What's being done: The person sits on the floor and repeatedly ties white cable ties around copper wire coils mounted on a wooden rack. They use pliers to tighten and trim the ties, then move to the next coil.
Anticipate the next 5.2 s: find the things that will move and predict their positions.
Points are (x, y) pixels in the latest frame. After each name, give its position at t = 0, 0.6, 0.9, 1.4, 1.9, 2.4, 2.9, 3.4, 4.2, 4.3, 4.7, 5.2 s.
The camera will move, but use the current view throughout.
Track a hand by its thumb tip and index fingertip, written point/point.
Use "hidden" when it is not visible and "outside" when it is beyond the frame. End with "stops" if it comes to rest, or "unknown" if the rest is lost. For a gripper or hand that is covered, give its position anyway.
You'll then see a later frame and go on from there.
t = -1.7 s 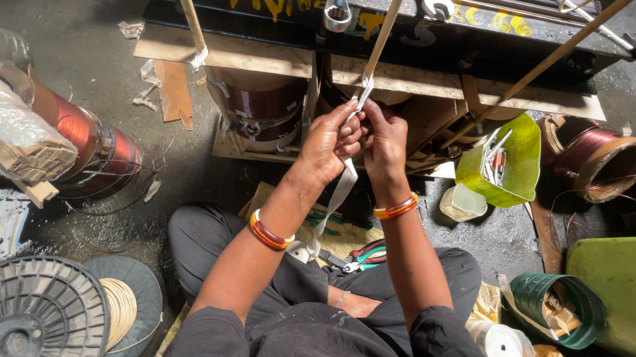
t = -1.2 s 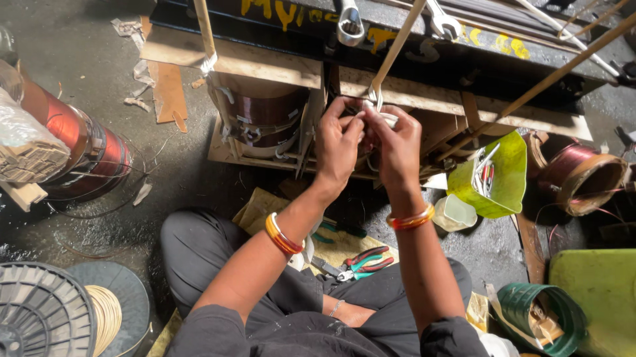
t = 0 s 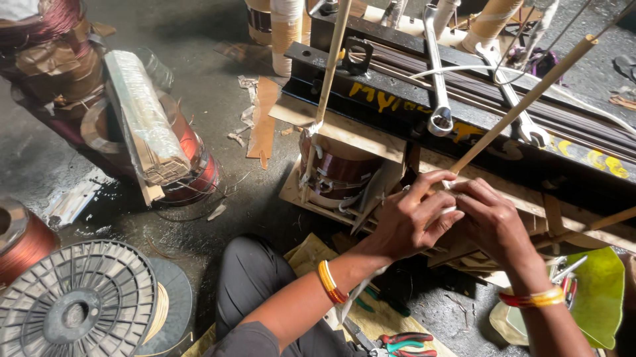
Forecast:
white cotton tape strip: (449, 198) (442, 218) (438, 221) (436, 222) (458, 187) (471, 205) (455, 236) (408, 236) (435, 192) (437, 193) (432, 198) (408, 218)
green-handled cutting pliers: (396, 346) (396, 346) (396, 346) (396, 346) (396, 346) (396, 346) (396, 346) (374, 341) (461, 236) (458, 224) (454, 214) (446, 210)
left hand: (456, 214)/(446, 206) (425, 198)/(429, 197) (431, 203)/(438, 190) (428, 197)/(428, 190) (413, 206)/(419, 201) (422, 214)/(432, 204) (416, 202)/(417, 206) (427, 191)/(416, 202) (431, 191)/(439, 204) (430, 191)/(439, 203) (429, 192)/(435, 201) (418, 194)/(415, 205)
right hand: (454, 213)/(447, 194) (458, 207)/(449, 193) (460, 208)/(455, 196) (444, 202)/(446, 198) (472, 187)/(469, 174) (486, 188)/(484, 183) (457, 233)/(460, 224) (372, 350)/(371, 338) (448, 252)/(443, 245) (448, 239)/(450, 237) (442, 222)/(454, 223) (438, 232)/(449, 237)

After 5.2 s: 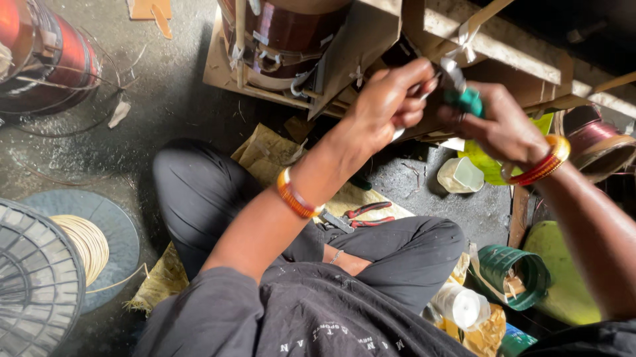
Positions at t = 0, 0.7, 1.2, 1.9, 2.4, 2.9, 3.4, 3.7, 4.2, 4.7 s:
white cotton tape strip: (412, 109) (320, 176) (351, 142) (313, 125) (301, 129) (313, 149) (318, 142) (310, 166) (328, 143) (323, 157)
green-handled cutting pliers: (461, 91) hidden hidden (363, 232) stops
left hand: (430, 72)/(424, 89) (312, 152)/(318, 144) (353, 126)/(353, 130) (301, 118)/(301, 115) (326, 96)/(321, 97) (324, 115)/(325, 108) (326, 127)/(333, 109) (324, 130)/(335, 108) (329, 127)/(333, 133) (332, 130)/(337, 137)
right hand: (445, 122)/(454, 126) (327, 171)/(320, 167) (344, 113)/(337, 110) (323, 120)/(320, 122) (321, 110)/(324, 108) (341, 115)/(336, 118) (327, 139)/(335, 122) (326, 149)/(326, 130) (329, 157)/(329, 147) (334, 156)/(335, 146)

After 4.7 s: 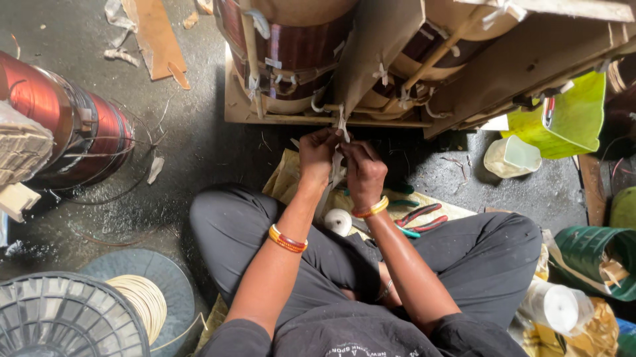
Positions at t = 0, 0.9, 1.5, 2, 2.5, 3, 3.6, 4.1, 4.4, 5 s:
white cotton tape strip: (338, 159) (335, 171) (339, 153) (330, 165) (317, 164) (320, 148) (341, 150) (357, 132) (343, 138) (339, 154)
left hand: (340, 131)/(346, 136) (337, 125)/(335, 128) (337, 131)/(335, 126) (335, 126)/(336, 130) (319, 117)/(320, 119) (314, 120)/(320, 126) (348, 131)/(346, 126) (339, 126)/(337, 118) (334, 125)/(334, 104) (328, 126)/(329, 112)
right hand: (348, 154)/(346, 145) (343, 150)/(336, 141) (344, 131)/(346, 121) (351, 131)/(345, 131) (357, 119)/(357, 130) (340, 130)/(338, 122) (349, 132)/(344, 118) (349, 123)/(346, 117) (343, 126)/(343, 122) (353, 132)/(348, 124)

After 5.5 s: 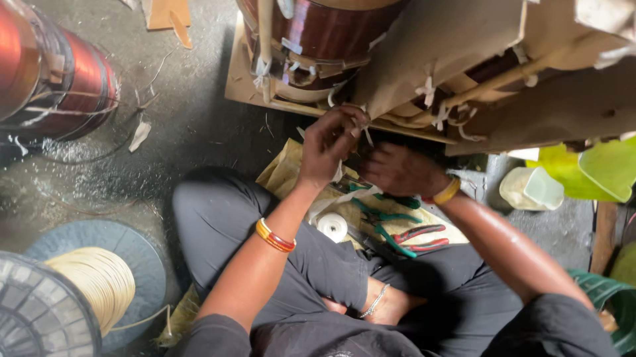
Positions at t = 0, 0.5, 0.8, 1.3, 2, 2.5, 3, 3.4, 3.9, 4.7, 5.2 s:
white cotton tape strip: (358, 191) (369, 179) (372, 159) (365, 133) (346, 163) (346, 160) (348, 166) (349, 167) (356, 176) (352, 176) (343, 187)
green-handled cutting pliers: (394, 241) (394, 241) (394, 241) (385, 227) (388, 142) (375, 127) (377, 131) (379, 134) (374, 253) stops
left hand: (356, 133)/(357, 134) (359, 129)/(361, 132) (364, 129)/(361, 137) (370, 135)/(363, 129) (360, 122)/(365, 133) (357, 124)/(362, 131) (358, 123)/(360, 131) (355, 123)/(357, 132) (355, 137)/(360, 143) (376, 133)/(374, 135) (348, 156)/(346, 158)
right hand: (370, 176)/(366, 169) (370, 151)/(366, 153) (370, 208)/(362, 198) (382, 231)/(392, 216) (382, 147)/(380, 131) (376, 138)/(374, 125) (369, 140)/(369, 129) (369, 139)/(371, 125) (361, 180)/(358, 172) (342, 130)/(343, 127) (368, 135)/(358, 143)

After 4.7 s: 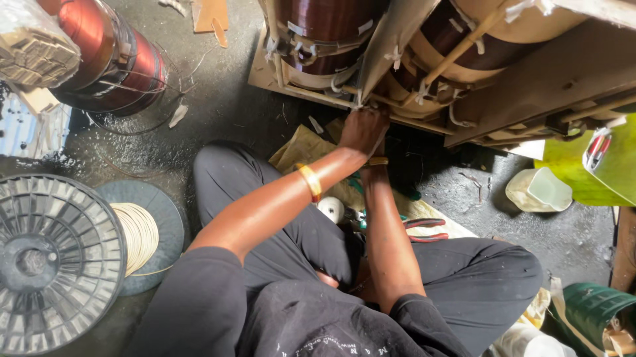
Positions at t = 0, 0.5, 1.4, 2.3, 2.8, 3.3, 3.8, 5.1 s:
white cotton tape strip: (356, 164) (347, 171) (328, 161) (351, 157) (345, 157) (348, 138) (352, 137) (358, 117)
left hand: (376, 121)/(374, 122) (352, 144)/(350, 145) (349, 109)/(347, 107) (351, 121)/(352, 113) (347, 131)/(353, 130) (349, 126)/(350, 133) (353, 127)/(349, 126) (354, 127)/(355, 124)
right hand: (350, 123)/(351, 122) (370, 123)/(361, 131) (340, 115)/(337, 116) (363, 137)/(360, 132) (356, 149)/(356, 140) (355, 134)/(351, 140) (359, 125)/(356, 129) (365, 129)/(358, 117)

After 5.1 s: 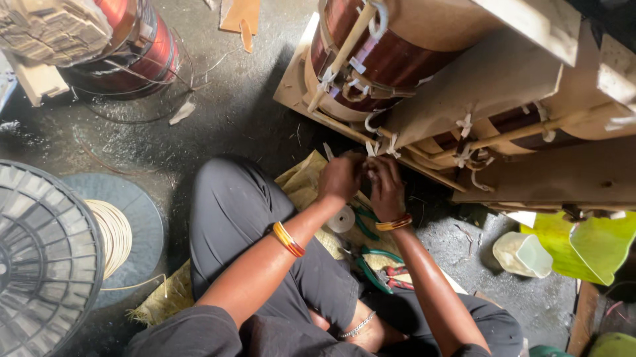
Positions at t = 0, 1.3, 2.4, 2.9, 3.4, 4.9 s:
white cotton tape strip: (370, 159) (353, 187) (360, 165) (364, 184) (368, 161) (379, 212)
green-handled cutting pliers: (370, 264) (370, 264) (370, 264) (370, 264) (356, 258) (365, 277)
left hand: (361, 166)/(363, 164) (362, 163)/(372, 149) (358, 143)/(364, 151) (362, 152)/(365, 158) (367, 165)/(363, 159) (389, 198)/(393, 203)
right hand: (374, 174)/(371, 161) (364, 161)/(367, 162) (358, 180)/(365, 178) (349, 224)/(344, 213) (347, 269)/(361, 252) (373, 238)/(373, 218)

